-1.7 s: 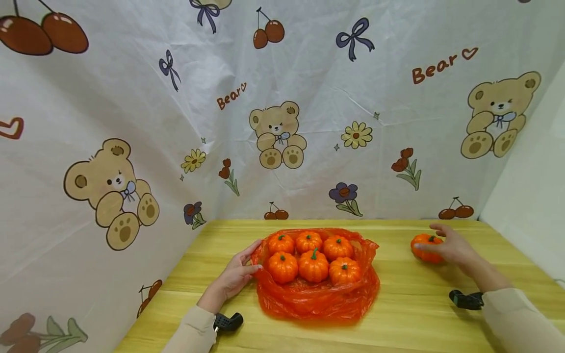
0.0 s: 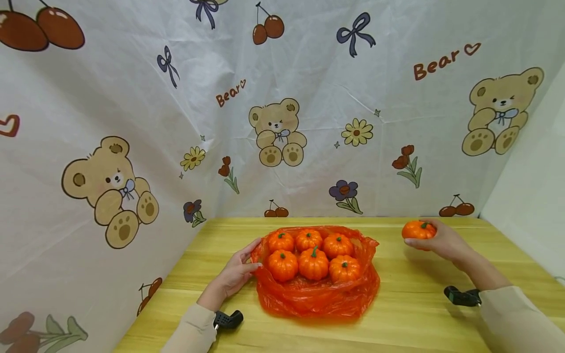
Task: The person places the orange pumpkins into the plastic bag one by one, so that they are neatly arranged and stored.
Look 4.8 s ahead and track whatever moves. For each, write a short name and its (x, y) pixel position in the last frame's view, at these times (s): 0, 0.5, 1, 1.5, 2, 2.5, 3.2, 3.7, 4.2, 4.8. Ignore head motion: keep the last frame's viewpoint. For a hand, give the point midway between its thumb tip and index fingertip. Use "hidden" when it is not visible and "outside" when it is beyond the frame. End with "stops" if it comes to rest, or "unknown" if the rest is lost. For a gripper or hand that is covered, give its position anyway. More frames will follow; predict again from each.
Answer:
small orange pumpkin: (419, 232) (407, 226) (383, 229) (364, 228) (342, 236) (329, 245) (320, 266) (319, 277) (317, 281) (321, 288)
right hand: (420, 231) (405, 224) (380, 229) (361, 229) (342, 234) (330, 245) (325, 268) (324, 280) (324, 284) (326, 285)

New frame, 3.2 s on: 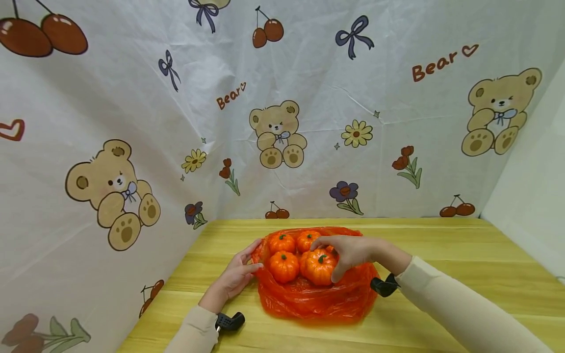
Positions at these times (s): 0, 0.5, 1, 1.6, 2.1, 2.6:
small orange pumpkin: (321, 267) (320, 278) (318, 281) (322, 289) stops
right hand: (325, 268) (325, 280) (325, 284) (327, 285) (333, 272) (351, 259)

